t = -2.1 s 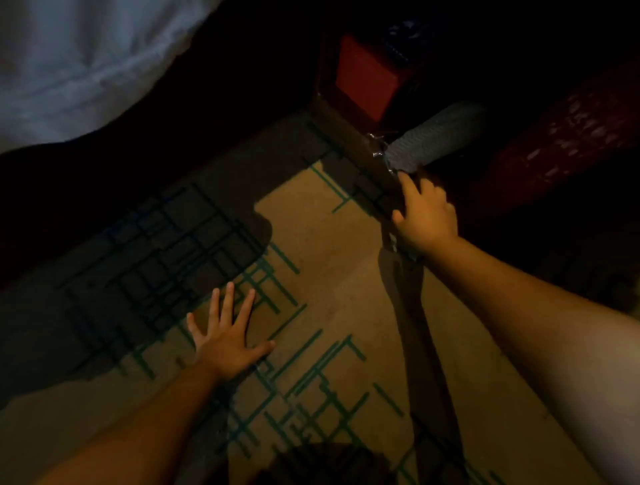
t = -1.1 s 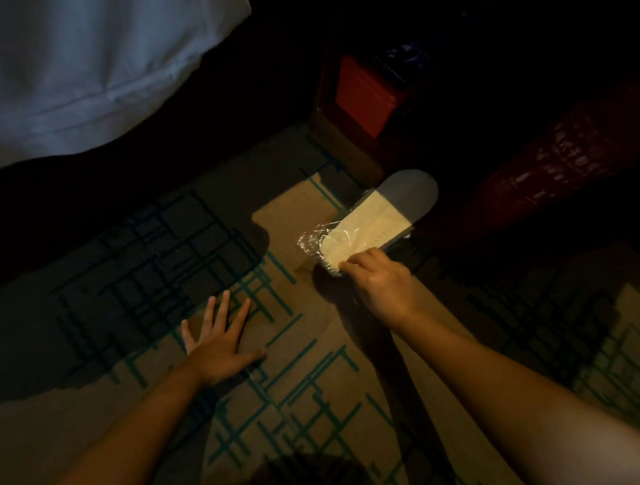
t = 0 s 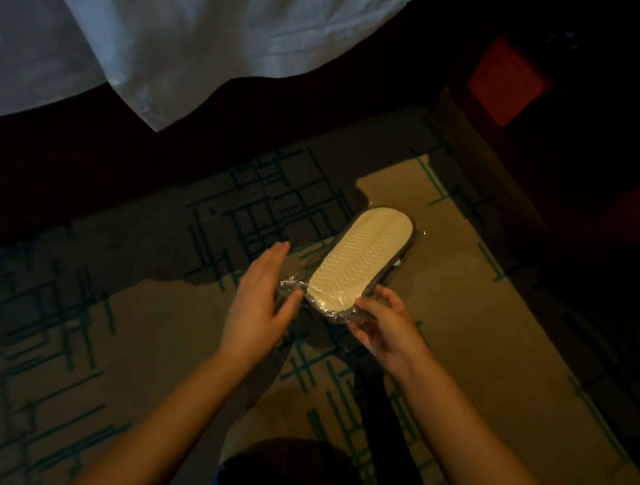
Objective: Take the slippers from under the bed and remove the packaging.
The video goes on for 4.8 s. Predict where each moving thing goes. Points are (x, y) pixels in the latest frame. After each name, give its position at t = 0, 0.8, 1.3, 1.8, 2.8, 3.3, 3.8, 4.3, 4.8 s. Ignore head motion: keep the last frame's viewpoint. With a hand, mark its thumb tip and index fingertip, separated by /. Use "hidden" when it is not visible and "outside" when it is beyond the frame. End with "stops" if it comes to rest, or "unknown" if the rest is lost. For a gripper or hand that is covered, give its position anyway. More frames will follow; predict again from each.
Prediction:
white slipper with grey trim: (360, 260) (365, 263) (377, 240) (389, 243) (353, 272) (357, 280) (389, 305) (404, 312) (414, 308)
clear plastic wrapper: (355, 264) (363, 268) (371, 256) (383, 259) (354, 285) (341, 237) (368, 238) (397, 233) (411, 217)
left hand: (305, 287)/(287, 241) (320, 303)/(317, 301) (294, 327)/(302, 313) (305, 287)/(315, 284) (345, 302)/(350, 307) (328, 268)/(329, 269) (352, 291)/(354, 294) (379, 258)/(380, 271) (383, 266)/(381, 266)
right hand: (352, 302)/(365, 287) (360, 293)/(370, 285) (368, 281)/(379, 268) (375, 280)/(391, 269) (376, 318)/(376, 312) (384, 340)/(385, 325) (405, 373)/(412, 363) (408, 388)/(414, 373) (409, 380)/(413, 363)

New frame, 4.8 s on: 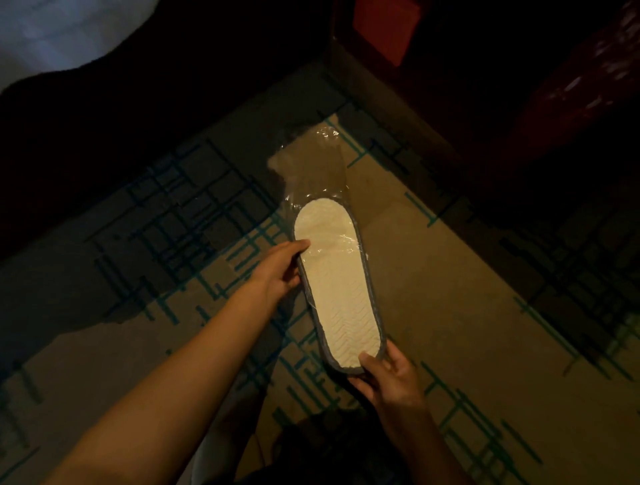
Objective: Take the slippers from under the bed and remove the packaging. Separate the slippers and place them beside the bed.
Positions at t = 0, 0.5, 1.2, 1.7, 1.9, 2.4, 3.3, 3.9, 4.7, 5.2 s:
white slipper with grey trim: (338, 284) (369, 289) (375, 298) (297, 289) (279, 282) (261, 282) (242, 285) (307, 376) (253, 358) (235, 289)
white slipper with grey trim: hidden hidden hidden hidden hidden (274, 274) (278, 273) (280, 345) (279, 314) (278, 250)
clear plastic wrapper: (320, 188) (347, 170) (347, 148) stops
left hand: (310, 246)/(306, 247) (330, 179)/(338, 190) (331, 203)/(353, 178) (302, 348)/(274, 311) (316, 350)/(276, 310) (273, 365)/(264, 335) (253, 327)/(271, 328) (238, 367)/(248, 354) (268, 341)/(269, 330) (227, 301)/(231, 294)
right hand: (357, 355)/(357, 336) (392, 386)/(383, 344) (381, 371)/(390, 353) (306, 366)/(311, 350) (284, 379)/(297, 350) (255, 381)/(267, 357) (314, 336)/(310, 318) (263, 319)/(227, 290) (281, 283)/(285, 279) (303, 261)/(307, 252)

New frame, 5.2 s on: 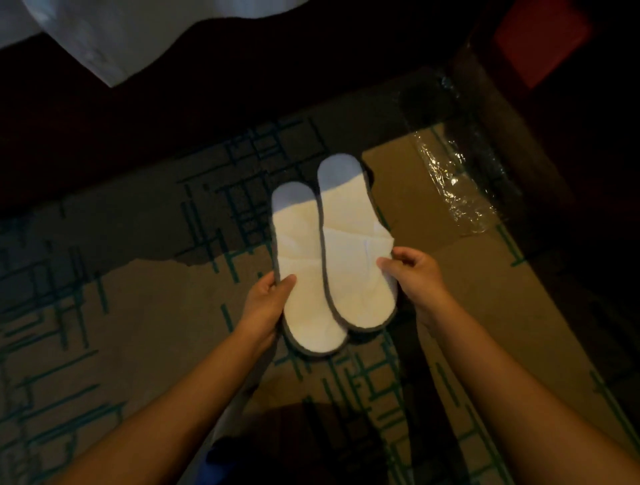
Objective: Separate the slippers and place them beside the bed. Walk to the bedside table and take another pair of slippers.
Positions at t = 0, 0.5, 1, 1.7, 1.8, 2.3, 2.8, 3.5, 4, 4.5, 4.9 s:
white slipper with grey trim: (302, 268) (297, 261) (302, 257) (311, 232) (316, 225) (314, 201) (314, 193) (314, 181) (309, 176) stops
white slipper with grey trim: (355, 243) (372, 231) (374, 233) (375, 211) (374, 208) (368, 181) (366, 171) (367, 161) stops
left hand: (293, 277)/(296, 271) (304, 306)/(292, 249) (326, 327)/(329, 284) (343, 300)/(336, 264) (349, 290)/(342, 253) (353, 256)/(343, 220) (346, 254)/(336, 224) (345, 239)/(336, 206) (348, 279)/(332, 249) unknown
right hand: (378, 261)/(381, 253) (392, 284)/(386, 240) (396, 301)/(379, 256) (386, 280)/(370, 242) (383, 273)/(369, 239) (383, 243)/(366, 205) (385, 231)/(368, 202) (383, 220)/(369, 190) (401, 277)/(400, 250) unknown

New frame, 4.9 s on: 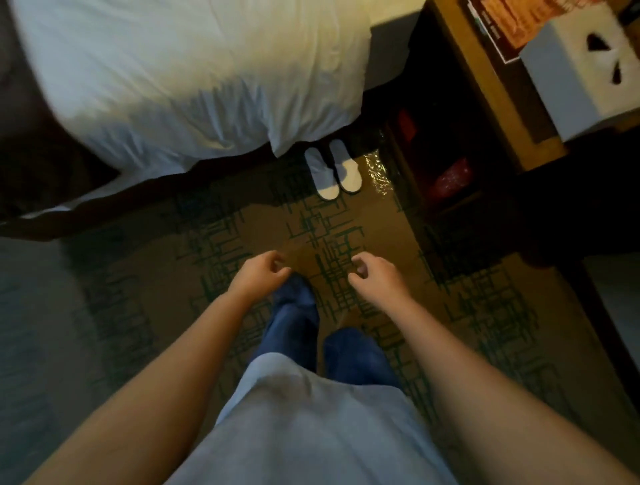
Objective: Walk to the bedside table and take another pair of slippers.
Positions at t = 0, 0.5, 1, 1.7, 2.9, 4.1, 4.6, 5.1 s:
left hand: (290, 267)/(287, 260) (151, 386)/(154, 375) outside outside outside outside outside outside
right hand: (348, 271)/(350, 256) (253, 325)/(250, 300) (105, 347)/(110, 337) outside outside outside outside outside

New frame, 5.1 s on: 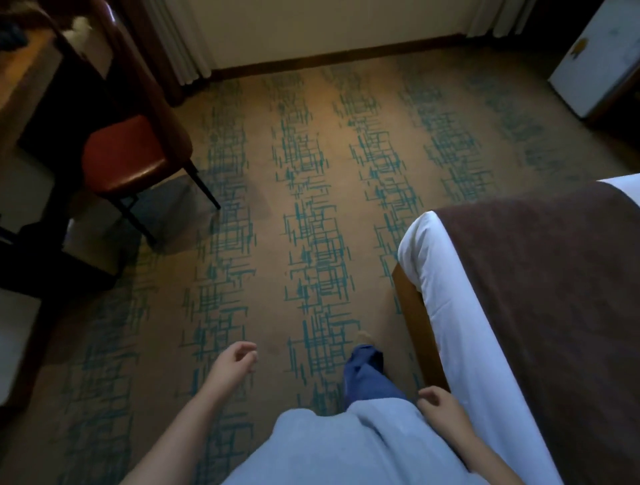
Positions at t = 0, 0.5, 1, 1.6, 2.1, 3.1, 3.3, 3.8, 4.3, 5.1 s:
left hand: (253, 353)/(258, 348) (295, 248)/(297, 245) (315, 114)/(318, 114) (392, 73)/(394, 76) (453, 46)/(455, 48) (593, 51)/(593, 55) (609, 50)/(615, 48) outside outside (612, 178)/(620, 176)
right hand: (418, 405)/(416, 398) (410, 215)/(403, 215) (405, 163)/(403, 159) (466, 121)/(464, 118) (524, 74)/(522, 82) outside outside outside outside outside

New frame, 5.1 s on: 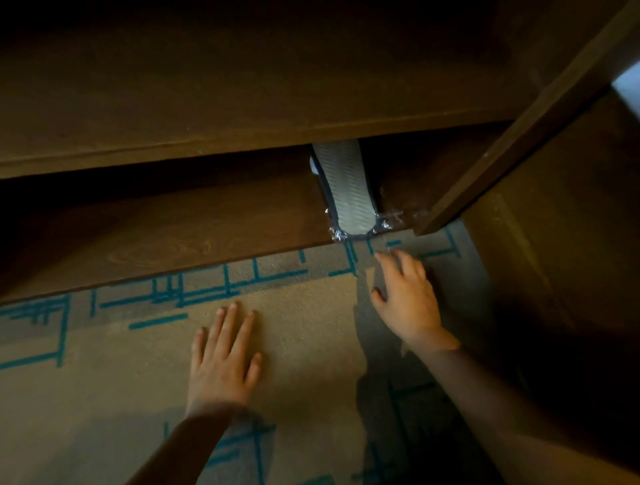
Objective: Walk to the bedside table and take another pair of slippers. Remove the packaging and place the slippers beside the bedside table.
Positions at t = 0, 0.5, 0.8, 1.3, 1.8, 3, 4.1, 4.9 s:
stacked pair of white slippers: (343, 175) (340, 178) (334, 218) (340, 313) (342, 377) (334, 383) (336, 371) (357, 397)
clear plastic wrapper: (350, 188) (345, 187) (339, 226) (346, 313) (347, 372) (340, 379) (340, 366) (196, 273)
left hand: (261, 354)/(247, 308) (266, 356)/(248, 313) (270, 362)/(247, 312) (266, 422)/(268, 355) (349, 435)/(360, 375) (329, 435)/(342, 381) (324, 367)/(290, 335) (231, 318)/(239, 312)
right hand: (371, 289)/(377, 248) (362, 239)/(342, 197) (347, 297)/(332, 248) (366, 401)/(340, 347) (380, 431)/(379, 379) (395, 454)/(390, 463) (373, 420)/(371, 394) (420, 441)/(418, 416)

